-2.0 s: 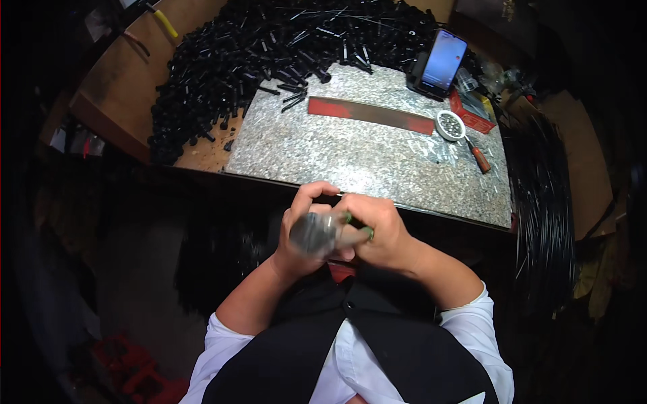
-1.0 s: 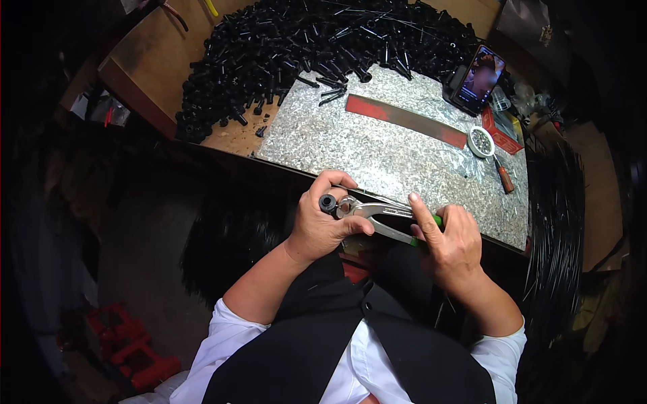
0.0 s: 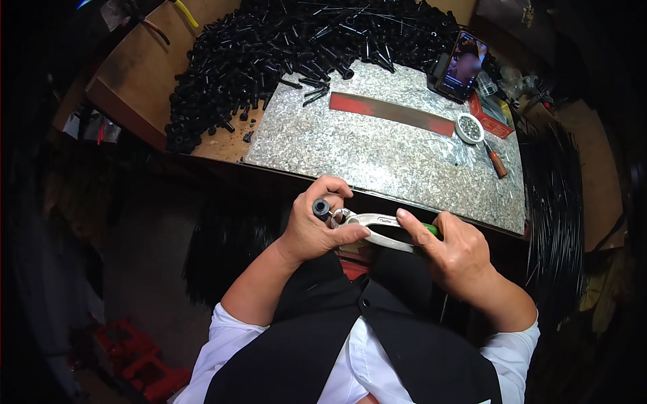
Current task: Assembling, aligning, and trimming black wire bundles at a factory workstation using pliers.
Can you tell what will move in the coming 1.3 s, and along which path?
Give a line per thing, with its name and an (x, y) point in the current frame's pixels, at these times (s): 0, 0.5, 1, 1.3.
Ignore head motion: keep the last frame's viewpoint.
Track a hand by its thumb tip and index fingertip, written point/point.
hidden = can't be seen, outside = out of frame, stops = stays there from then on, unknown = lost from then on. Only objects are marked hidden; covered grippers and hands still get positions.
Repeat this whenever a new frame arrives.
green-handled end-cutting pliers: (384, 228) (381, 220) (375, 167) (375, 167)
black rib bundle with plastic cap: (321, 209) (293, 202) (93, 202) (193, 201)
left hand: (369, 239)/(346, 192) (335, 208)/(309, 162) unknown
right hand: (430, 242)/(401, 213) (418, 249)/(404, 206) (392, 238)/(373, 199) (335, 367)/(289, 283)

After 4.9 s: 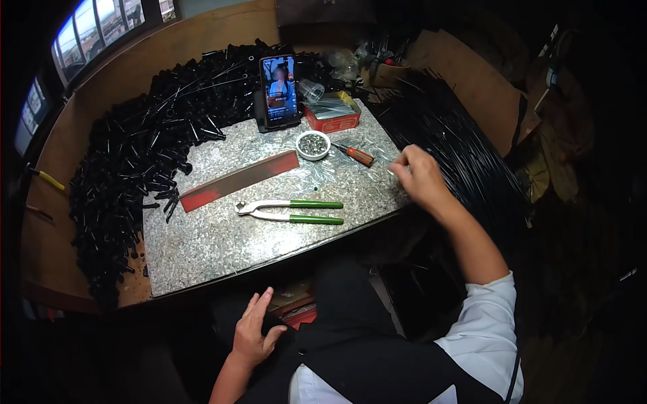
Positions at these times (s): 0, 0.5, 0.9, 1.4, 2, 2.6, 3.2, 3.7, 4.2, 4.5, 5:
bunch of loose black wire ribs: hidden hidden hidden hidden hidden hidden (455, 112) (463, 108) (475, 84) (477, 56) (276, 92)
left hand: (289, 328)/(267, 293) (273, 322)/(286, 305) (274, 324)/(284, 306) (279, 327)/(288, 311) (284, 327)/(292, 313) (285, 326)/(293, 311) (287, 327)/(295, 312) (290, 329)/(298, 313) (289, 331)/(299, 315) (291, 328)/(301, 313) (304, 241)/(223, 181)
right hand: (393, 169)/(402, 166) (429, 167)/(434, 158) (433, 158)/(435, 155) (435, 151)/(442, 150) (428, 147)/(439, 135) (452, 140)/(469, 129) (455, 124)/(463, 125) (466, 118)/(473, 119) (477, 98)/(483, 100) (482, 65)/(491, 70) (329, 135)/(342, 124)

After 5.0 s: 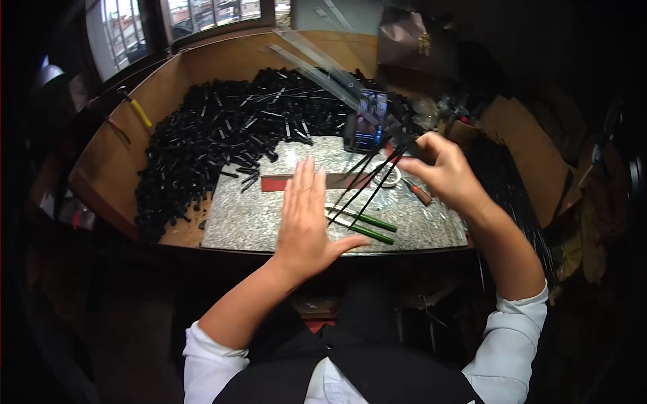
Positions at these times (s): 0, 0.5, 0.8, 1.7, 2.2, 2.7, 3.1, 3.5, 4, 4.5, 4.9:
bunch of loose black wire ribs: (374, 119) (246, 172) (243, 180) (295, 139) (303, 232) (313, 225) (313, 221) (309, 218) (310, 217) (309, 213) (311, 211)
left hand: (361, 239)/(318, 170) (268, 159)/(253, 148) (246, 162)/(243, 152) (315, 139)/(316, 131) (310, 231)/(326, 214) (328, 278)/(336, 235) (327, 273)/(334, 234) (319, 270)/(324, 230) (318, 268)/(327, 232) (325, 265)/(324, 224) (325, 267)/(322, 221)
right hand: (405, 163)/(416, 158) (324, 243)/(326, 224) (332, 259)/(327, 255) (337, 242)/(319, 241) (314, 280)/(315, 287) (316, 279)/(314, 274) (330, 281)/(330, 277) (330, 265)/(334, 258) (325, 265)/(325, 257) (346, 207)/(345, 197) (414, 146)/(414, 144)

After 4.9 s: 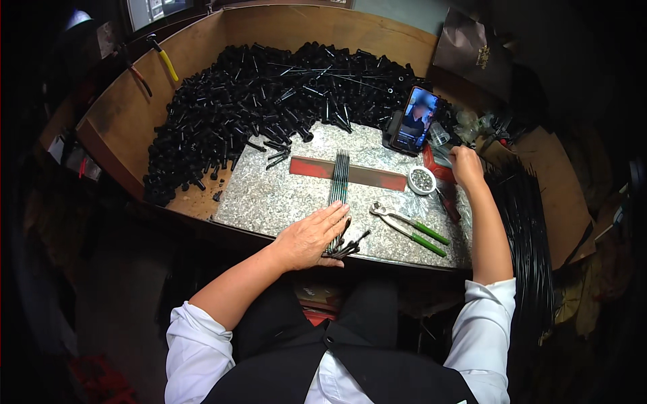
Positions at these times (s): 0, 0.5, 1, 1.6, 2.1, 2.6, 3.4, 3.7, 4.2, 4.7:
right hand: (452, 157)/(452, 155) (453, 161)/(449, 158) (454, 159)/(452, 161) (464, 165)/(462, 159) (383, 165)/(367, 155) (375, 165)/(355, 153) (374, 165)/(354, 153) (374, 166)/(354, 152) (373, 165)/(353, 153) (377, 163)/(372, 158)

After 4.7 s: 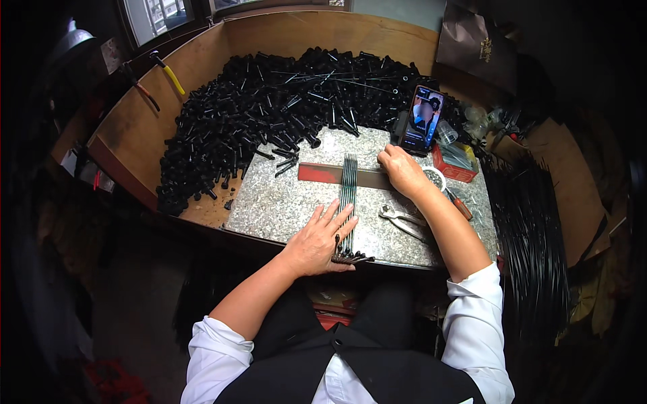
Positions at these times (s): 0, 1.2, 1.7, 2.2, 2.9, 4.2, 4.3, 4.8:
right hand: (387, 165)/(382, 160) (379, 164)/(376, 159) (380, 162)/(378, 160) (376, 164)/(374, 161) (450, 150)/(449, 147) (428, 155)/(421, 150) (409, 160)/(396, 152) (384, 165)/(370, 154)

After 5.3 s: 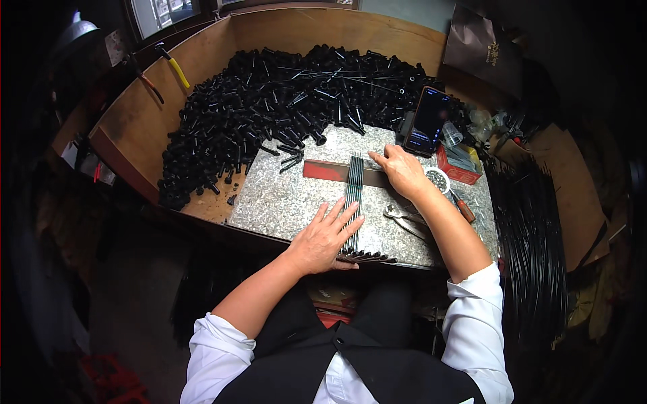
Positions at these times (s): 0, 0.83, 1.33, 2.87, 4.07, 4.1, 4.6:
right hand: (387, 164)/(373, 153) (387, 164)/(375, 153) (385, 163)/(375, 153) (382, 162)/(371, 152) (468, 159)/(465, 160) (467, 159)/(465, 160) (468, 156)/(468, 153)

